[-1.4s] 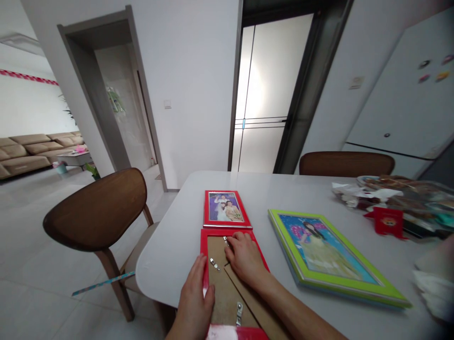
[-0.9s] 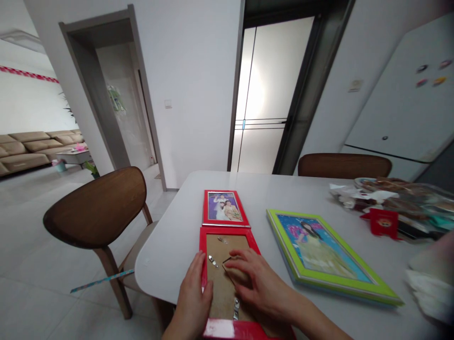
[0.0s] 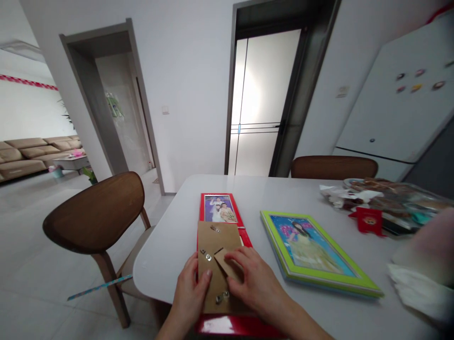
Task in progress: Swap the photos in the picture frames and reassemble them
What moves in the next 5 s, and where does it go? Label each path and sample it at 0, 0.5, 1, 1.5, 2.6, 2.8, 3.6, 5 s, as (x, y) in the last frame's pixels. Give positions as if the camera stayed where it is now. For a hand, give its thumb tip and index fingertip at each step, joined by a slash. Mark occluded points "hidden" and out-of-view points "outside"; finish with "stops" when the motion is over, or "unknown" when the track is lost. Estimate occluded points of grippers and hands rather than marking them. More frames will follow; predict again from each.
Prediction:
larger red picture frame: (233, 285) (230, 277) (236, 274) stops
larger brown backing board: (223, 266) (169, 271) (167, 270) (167, 270) (167, 270) (167, 270) (167, 270) (227, 275)
photo of couple in red dress and dark suit: hidden (230, 274) (238, 271) (199, 256) (195, 267) (203, 245) (236, 268) (235, 252)
left hand: (209, 269)/(208, 256) (158, 265)/(158, 265) (233, 312)/(224, 268) (191, 276)/(182, 252) (200, 307)/(208, 267) (198, 279)/(201, 251) (221, 312)/(226, 281) (212, 303)/(216, 272)
right hand: (231, 276)/(224, 262) (256, 269)/(251, 251) (260, 259)/(259, 239) (260, 262)/(257, 239) (207, 260)/(211, 238) (214, 246)/(217, 224) (247, 250)/(238, 237) (256, 310)/(244, 279)

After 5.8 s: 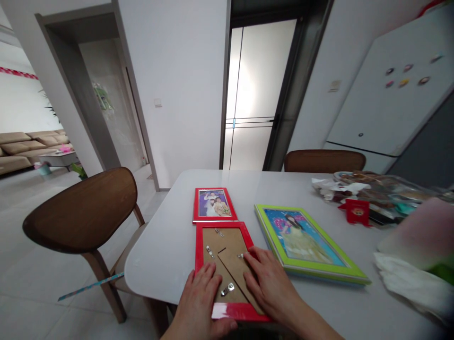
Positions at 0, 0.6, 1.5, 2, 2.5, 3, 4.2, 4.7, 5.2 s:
larger red picture frame: (229, 264) (230, 265) (230, 266) (229, 265) (228, 265) (228, 265) (237, 241) (300, 224) (304, 232)
larger brown backing board: (229, 263) (229, 264) (229, 264) (229, 264) (229, 264) (229, 264) (234, 237) hidden hidden
photo of couple in red dress and dark suit: hidden hidden hidden hidden hidden hidden hidden (299, 222) (304, 230)
left hand: (231, 326)/(221, 278) (226, 329)/(220, 294) (224, 331)/(220, 306) (223, 330)/(220, 305) (224, 330)/(220, 305) (224, 331)/(220, 306) (237, 291)/(226, 284) (286, 250)/(262, 222) (278, 254)/(268, 233)
right hand: (249, 271)/(243, 256) (247, 250)/(243, 256) (250, 256)/(246, 260) (232, 302)/(225, 308) (225, 269)/(214, 260) (211, 267)/(205, 263) (251, 254)/(240, 253) (317, 224)/(307, 215) (327, 228)/(325, 223)

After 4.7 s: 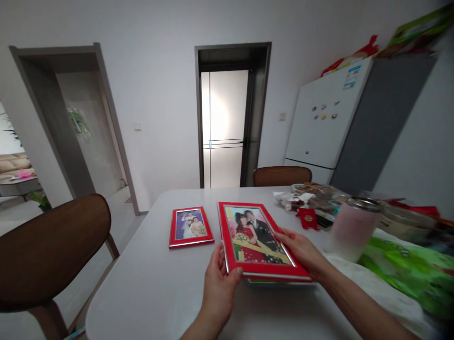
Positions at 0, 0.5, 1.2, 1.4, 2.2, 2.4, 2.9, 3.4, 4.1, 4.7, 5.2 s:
larger red picture frame: (255, 238) (266, 245) stops
photo of couple in red dress and dark suit: (255, 236) (266, 243) stops
smaller red picture frame: (190, 226) (190, 226) (199, 277) (198, 294) (194, 284) (194, 288) stops
smaller brown backing board: hidden hidden hidden hidden (191, 282) (191, 285) (192, 286) (192, 286) (192, 286) (194, 286) (178, 287)
purple wedding photo with cream back: (190, 225) (190, 225) (199, 274) (198, 291) hidden hidden hidden hidden hidden hidden (206, 264)
left hand: (242, 263)/(226, 240) (245, 269)/(238, 250) (208, 338)/(206, 300) unknown
right hand: (270, 236)/(264, 229) (284, 238)/(283, 234) (220, 275)/(219, 258) (223, 270)/(221, 254) (204, 311)/(191, 297) (207, 313)/(191, 303) (191, 311)/(183, 313) (178, 272)/(178, 275) (214, 275)/(205, 272) (204, 307)/(200, 285) (197, 294)/(192, 276)

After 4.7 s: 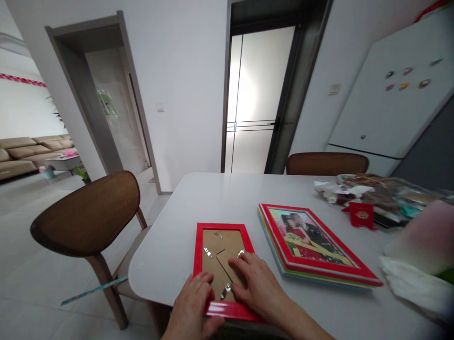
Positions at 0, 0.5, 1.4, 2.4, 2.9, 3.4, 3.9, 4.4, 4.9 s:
smaller brown backing board: (226, 264) (212, 263) (168, 270) stops
purple wedding photo with cream back: hidden (240, 246) (231, 262) (193, 266) (193, 266) (211, 251) (236, 266) (234, 266) (232, 267)
left hand: (220, 322)/(217, 302) (193, 263)/(186, 250) (247, 311)/(238, 268) (168, 292)/(167, 273) (201, 303)/(202, 268) (200, 259)/(197, 242) (219, 302)/(219, 271) (222, 305)/(224, 279) (172, 314)/(178, 274)
right hand: (236, 285)/(230, 264) (232, 273)/(225, 256) (252, 253)/(256, 231) (257, 266)/(251, 249) (212, 262)/(210, 240) (226, 246)/(223, 238) (248, 252)/(241, 237) (245, 249)/(243, 249) (231, 262)/(228, 249)

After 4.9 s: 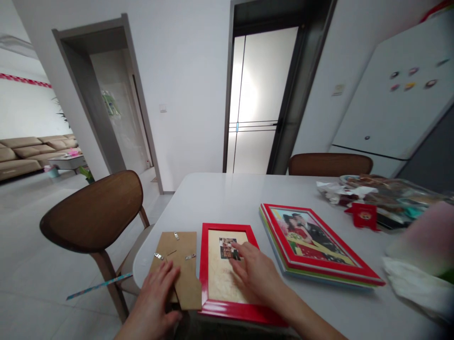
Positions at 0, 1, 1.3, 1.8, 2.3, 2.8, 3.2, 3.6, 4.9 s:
smaller red picture frame: (234, 267) (234, 267) (233, 265) (233, 265) (234, 265) (233, 264) (233, 265) (233, 265) (294, 223)
smaller brown backing board: (174, 266) (232, 264) (233, 264) (233, 264) (233, 264) (233, 264) (233, 264) (233, 264) (267, 218)
left hand: (175, 308)/(181, 270) (224, 298)/(226, 276) (230, 308)/(226, 285) (232, 320)/(225, 300) (233, 321)/(225, 302) (231, 320)/(225, 299) (230, 323)/(224, 300) (232, 324)/(225, 302) (296, 275)/(268, 247)
right hand: (233, 259)/(229, 247) (256, 302)/(249, 278) (256, 297)/(247, 278) (252, 262)/(246, 258) (247, 276)/(237, 268) (236, 290)/(224, 283) (214, 253)/(210, 257) (211, 253)/(209, 256) unknown

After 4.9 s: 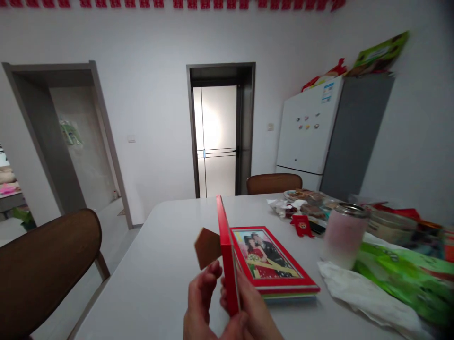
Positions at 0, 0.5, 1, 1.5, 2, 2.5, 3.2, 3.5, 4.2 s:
larger red picture frame: (265, 257) (265, 257) (278, 283) (194, 256) (166, 247) stops
smaller red picture frame: (227, 257) (273, 244) (269, 251) (194, 234) (176, 231) (176, 231) (176, 231) (180, 233) (202, 319)
smaller brown backing board: (214, 252) hidden hidden hidden hidden hidden hidden hidden (206, 314)
purple wedding photo with cream back: hidden (272, 242) (269, 249) (194, 232) (176, 229) (176, 229) (176, 229) (180, 231) hidden
stacked lime green and blue picture frames: (278, 296) (278, 296) (277, 297) (197, 263) (180, 261) stops
left hand: (239, 310)/(219, 284) (274, 289)/(266, 282) (246, 281)/(233, 263) (179, 246)/(177, 241) (165, 230)/(153, 220) (184, 230)/(172, 211) (158, 234)/(173, 260) (171, 252)/(180, 266) outside/(229, 329)

